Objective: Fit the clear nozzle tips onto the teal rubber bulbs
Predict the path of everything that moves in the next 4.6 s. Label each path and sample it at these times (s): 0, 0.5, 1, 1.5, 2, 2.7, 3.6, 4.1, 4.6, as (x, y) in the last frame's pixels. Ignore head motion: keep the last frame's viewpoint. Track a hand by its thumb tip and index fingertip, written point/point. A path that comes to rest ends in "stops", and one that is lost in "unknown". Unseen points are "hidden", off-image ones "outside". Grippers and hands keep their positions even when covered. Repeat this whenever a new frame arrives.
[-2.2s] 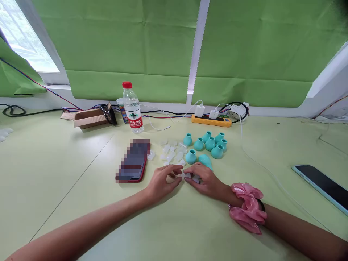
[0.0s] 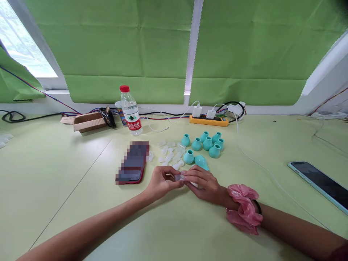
teal rubber bulb: (189, 157) (189, 157) (193, 170) (194, 177) (195, 175) (195, 174) (196, 173) (195, 175) (195, 178)
clear plastic connector: (179, 177) (180, 172) (179, 171) (181, 176) (182, 175) (183, 175) (184, 168) (185, 168) (183, 172)
left hand: (186, 183)/(181, 178) (184, 180)/(176, 175) (180, 174)/(179, 169) (184, 180)/(183, 176) (185, 181)/(186, 176) (184, 183)/(188, 179) (174, 173)/(177, 164) (171, 166)/(175, 157) (176, 167)/(177, 167)
right hand: (189, 184)/(183, 181) (188, 161)/(190, 153) (193, 174)/(189, 164) (193, 177)/(188, 173) (189, 178)/(188, 175) (186, 185)/(187, 178) (184, 176)/(187, 173) (185, 175)/(185, 171) (184, 178)/(182, 175)

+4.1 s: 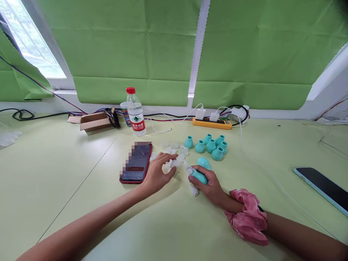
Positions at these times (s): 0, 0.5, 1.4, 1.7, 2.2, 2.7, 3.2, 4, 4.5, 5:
teal rubber bulb: (200, 177) (199, 179) (197, 183) (202, 181) (205, 190) (201, 187) (203, 189) (236, 155) (237, 159) (237, 159)
clear plastic connector: (189, 169) (187, 173) (186, 175) (188, 175) (189, 176) (187, 177) (193, 177) (238, 147) (242, 153) (242, 153)
clear nozzle tip: (176, 163) (182, 166) (181, 168) (181, 169) (181, 170) (182, 172) (188, 168) (240, 141) (245, 149) (245, 149)
left hand: (176, 167)/(179, 158) (181, 168)/(181, 168) (180, 167)/(175, 170) (181, 166)/(182, 166) (182, 169)/(188, 169) (182, 170)/(190, 174) (183, 171)/(192, 168) (174, 175)/(180, 175) (176, 175)/(181, 174) (178, 174)/(180, 171)
right hand: (189, 176)/(189, 173) (188, 180)/(186, 177) (188, 182)/(185, 174) (189, 183)/(188, 181) (191, 180)/(190, 187) (187, 187)/(192, 190) (190, 185)/(188, 186) (235, 150)/(236, 147) (237, 143)/(242, 135) (182, 168)/(176, 160)

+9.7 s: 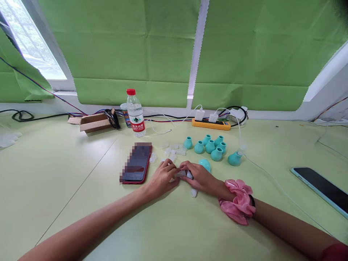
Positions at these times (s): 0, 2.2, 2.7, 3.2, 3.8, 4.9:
teal rubber bulb: (199, 147) (188, 173) (189, 175) (195, 165) (193, 166) (199, 152)
clear plastic connector: (182, 173) hidden hidden hidden hidden (184, 162)
right hand: (181, 178)/(179, 169) (186, 176)/(184, 170) (187, 178)/(184, 171) (191, 168)/(190, 160) (190, 169)/(187, 162) (188, 167)/(185, 163)

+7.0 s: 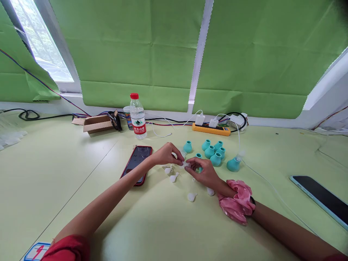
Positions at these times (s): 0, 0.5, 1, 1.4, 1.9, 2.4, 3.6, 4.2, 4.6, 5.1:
teal rubber bulb: (198, 156) (198, 156) (198, 156) (198, 158) (198, 159) (200, 153) (200, 159) (203, 162) (201, 158) (198, 167)
clear plastic connector: (185, 165) (187, 164) (187, 166) (188, 163) (187, 158) (186, 146) (191, 150) (192, 154) (190, 152) (188, 161)
left hand: (183, 165)/(185, 162) (185, 162)/(187, 162) (187, 165)/(187, 166) (189, 163)/(185, 160) (184, 163)/(189, 158) (189, 150)/(192, 141) (193, 146)/(187, 151) (194, 147)/(190, 152) (191, 145)/(184, 154) (187, 151)/(178, 157)
right hand: (186, 168)/(186, 164) (187, 167)/(186, 163) (188, 169)/(187, 165) (190, 167)/(189, 160) (195, 162)/(198, 160) (196, 157)/(195, 150) (194, 158)/(196, 154) (194, 159)/(199, 164) (190, 161)/(195, 163) (190, 168)/(191, 164)

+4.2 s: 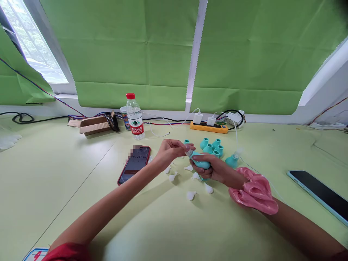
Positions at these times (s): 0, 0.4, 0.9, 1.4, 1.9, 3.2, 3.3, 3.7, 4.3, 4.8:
teal rubber bulb: (201, 161) (199, 157) (196, 166) (198, 167) (198, 158) (205, 168) (206, 168) (207, 166) (193, 151) (193, 154)
clear plastic connector: (190, 153) (187, 151) (186, 160) (188, 153) (190, 145) (193, 159) (194, 159) (195, 159) (192, 142) (196, 147)
clear nozzle tip: hidden hidden hidden hidden hidden (184, 153) (186, 153) (188, 155) (192, 137) (197, 142)
left hand: (191, 146)/(187, 151) (189, 144)/(181, 154) (185, 150)/(176, 156) (187, 153)/(178, 162) (179, 152)/(176, 158) (185, 155)/(185, 151) (186, 154)/(185, 151) (186, 155)/(184, 152) (195, 140)/(192, 138) (185, 153)/(187, 149)
right hand: (191, 158)/(197, 163) (188, 160)/(193, 161) (188, 167)/(189, 163) (188, 174)/(192, 171) (194, 147)/(189, 153) (193, 168)/(193, 162) (194, 168)/(194, 162) (193, 166)/(193, 162) (212, 147)/(210, 143) (193, 176)/(190, 168)

